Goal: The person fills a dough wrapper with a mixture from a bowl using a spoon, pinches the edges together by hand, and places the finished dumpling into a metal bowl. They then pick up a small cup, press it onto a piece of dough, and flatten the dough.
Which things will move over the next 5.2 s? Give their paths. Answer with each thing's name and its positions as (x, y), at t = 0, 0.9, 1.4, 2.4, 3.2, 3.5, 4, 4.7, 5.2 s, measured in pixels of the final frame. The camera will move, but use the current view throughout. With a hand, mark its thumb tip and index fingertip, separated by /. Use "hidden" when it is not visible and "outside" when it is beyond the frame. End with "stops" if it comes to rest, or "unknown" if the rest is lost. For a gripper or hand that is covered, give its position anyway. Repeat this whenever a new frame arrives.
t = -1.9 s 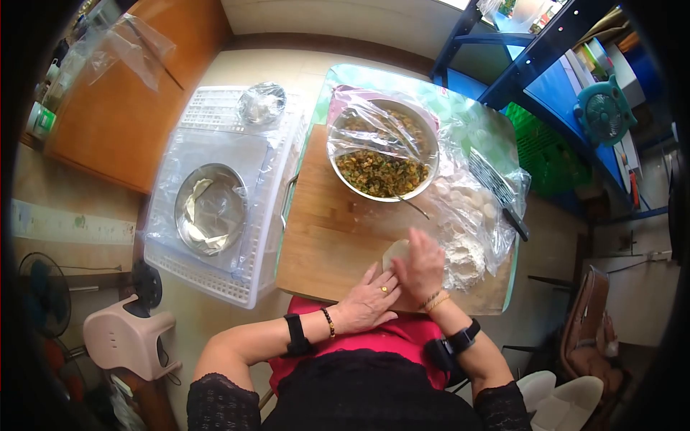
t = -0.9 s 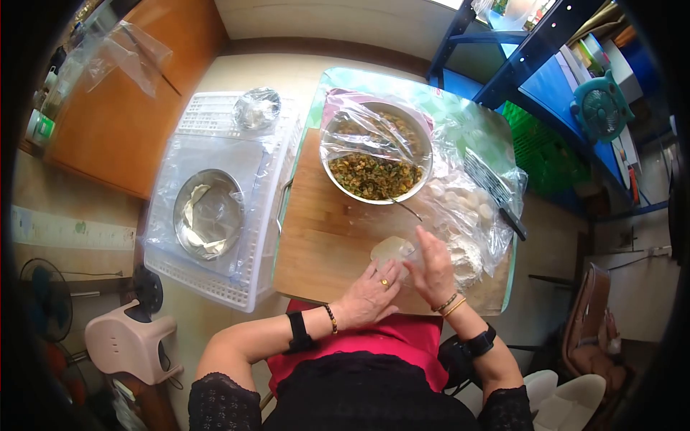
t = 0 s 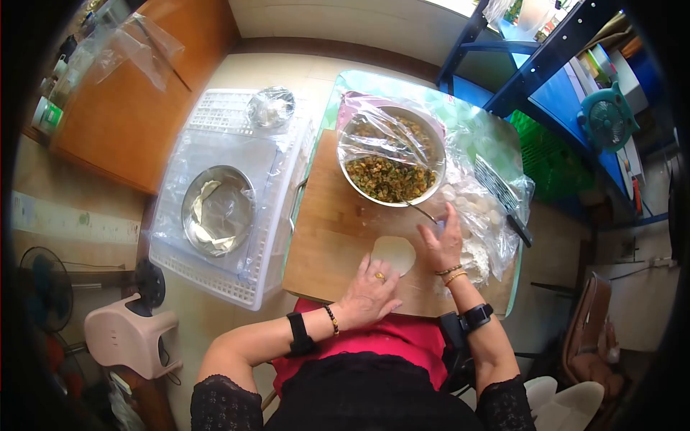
round dough wrapper: (392, 256) (395, 255) (410, 265) (408, 265) (395, 264) (383, 256) (399, 258) (391, 252) (407, 260)
small clear cup: (437, 226) (436, 245) (436, 257) (429, 236) (409, 264) (438, 236) (417, 256) (440, 236) (434, 236)
left hand: (398, 306)/(398, 274) (399, 314)/(399, 281) (408, 307)/(413, 276) (399, 323)/(406, 295) (393, 317)/(398, 288) (389, 300)/(389, 267) (399, 320)/(405, 291) (399, 291)/(397, 260) (405, 315)/(410, 284)
right hand: (420, 225)/(446, 201) (397, 266)/(413, 234) (429, 258)/(448, 225) (409, 238)/(436, 209) (401, 266)/(419, 233) (422, 238)/(446, 210) (405, 261)/(426, 229) (425, 239)/(451, 211) (418, 242)/(445, 212)

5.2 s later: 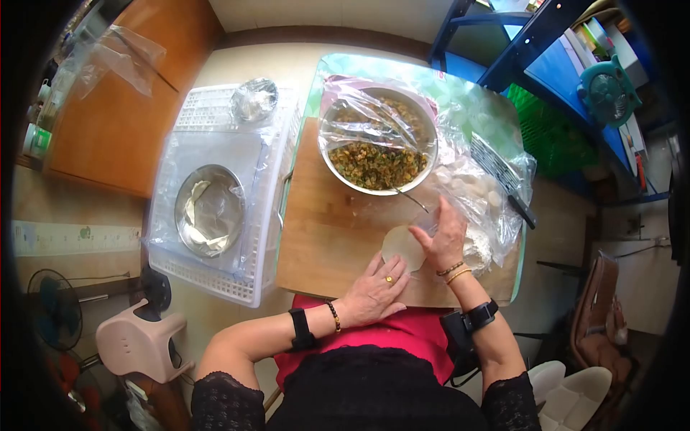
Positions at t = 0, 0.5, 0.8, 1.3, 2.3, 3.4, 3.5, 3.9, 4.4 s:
round dough wrapper: (402, 249) (393, 247) (397, 246) (396, 253) (405, 259) (386, 252) stops
left hand: (403, 307)/(406, 275) (394, 300)/(396, 268) (402, 294)/(404, 263) (395, 302)/(399, 272) (406, 314)/(411, 280) (389, 304)/(391, 272) (387, 299)/(389, 269) (347, 254)/(348, 249) (344, 262)/(351, 267)
right hand: (413, 230)/(440, 196) (402, 230)/(426, 196) (420, 237)/(439, 204) (422, 229)/(444, 196) (411, 235)/(426, 199) (409, 221)/(430, 187) (423, 225)/(448, 190) (431, 219)/(434, 211) (382, 285)/(384, 281)

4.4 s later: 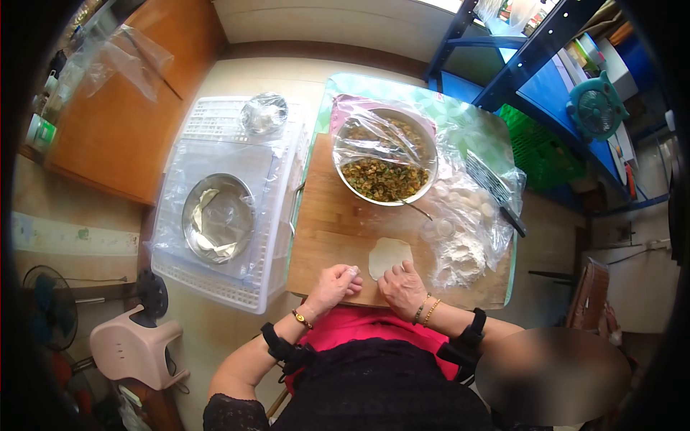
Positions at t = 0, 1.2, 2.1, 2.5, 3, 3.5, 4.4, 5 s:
round dough wrapper: (389, 259) (382, 272) (370, 252) (363, 251) (350, 239) (345, 235) (347, 215) (368, 207)
metal spoon: (413, 207) (413, 207) (399, 194) (413, 180) (406, 193) (411, 192) (417, 194) (393, 213)
left hand: (353, 267)/(358, 272) (376, 264)/(390, 264) (361, 231)/(386, 234) (353, 230)/(377, 231) (340, 220)/(363, 219) (335, 215)/(357, 212) (332, 190)/(355, 190) (339, 176)/(376, 177)
right hand: (387, 288)/(389, 284) (413, 231)/(423, 204) (410, 206)/(408, 199) (427, 190)/(427, 187) (429, 191)/(421, 194) (435, 195)/(426, 199) (444, 198)/(431, 198) (408, 240)/(408, 229)

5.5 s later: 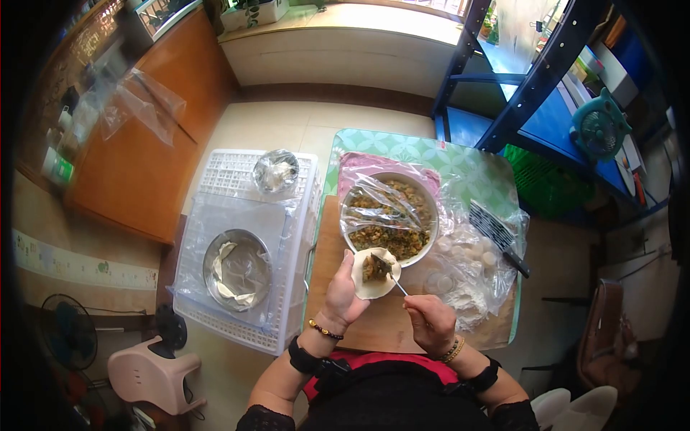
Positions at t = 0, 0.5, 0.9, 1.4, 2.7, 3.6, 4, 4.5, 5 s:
round dough wrapper: (375, 273) (378, 277) (376, 277) (374, 277) hidden (371, 300) (386, 314) (398, 327) (399, 335)
metal spoon: (396, 282) (396, 287) (397, 286) (405, 278) (389, 301) (397, 262) (410, 269) stops
right hand: (407, 308)/(408, 300) (411, 312)/(408, 303) (415, 308)/(413, 302) (423, 304)/(420, 296) (410, 326)/(405, 316) (406, 274)/(410, 270) (429, 316)/(430, 310) (415, 320)/(413, 319) (412, 331)/(415, 327)

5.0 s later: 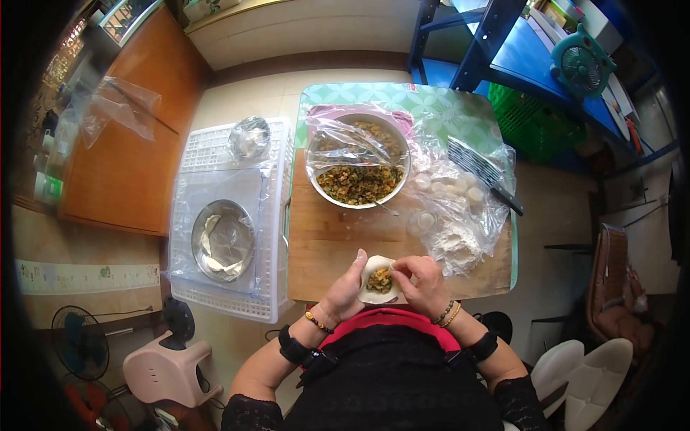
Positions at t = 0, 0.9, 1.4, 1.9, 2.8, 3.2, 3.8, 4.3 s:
round dough wrapper: (379, 280) (384, 286) (384, 285) (382, 292) (388, 289) (388, 287) (389, 290) (390, 292)
left hand: (361, 251)/(396, 263) (368, 253)/(401, 272) (366, 254)/(399, 270) (383, 261)/(395, 285) (371, 255)/(403, 278) unknown
right hand: (392, 274)/(396, 269) (399, 270)/(401, 271) (399, 274)/(399, 274) (392, 281)/(395, 276) (398, 271)/(400, 275) (407, 269)/(405, 273) (405, 275)/(406, 280) (402, 274)/(403, 275)

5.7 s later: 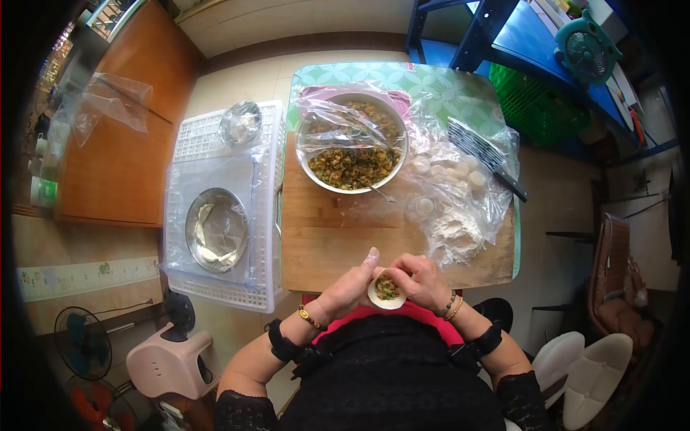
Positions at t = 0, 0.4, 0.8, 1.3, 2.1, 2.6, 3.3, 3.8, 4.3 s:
left hand: (372, 248)/(401, 277) (368, 246)/(400, 275) (375, 248)/(404, 270) (364, 243)/(403, 258) (397, 297)/(398, 273) (396, 294)/(397, 270) (400, 299)/(403, 279) (399, 302)/(406, 283) (406, 313)/(411, 273)
right hand: (389, 270)/(395, 273) (399, 263)/(401, 263) (393, 272)/(393, 269) (398, 291)/(394, 287) (405, 292)/(410, 272) (404, 286)/(403, 271) (409, 296)/(412, 278) (405, 297)/(411, 288) (405, 302)/(409, 295)

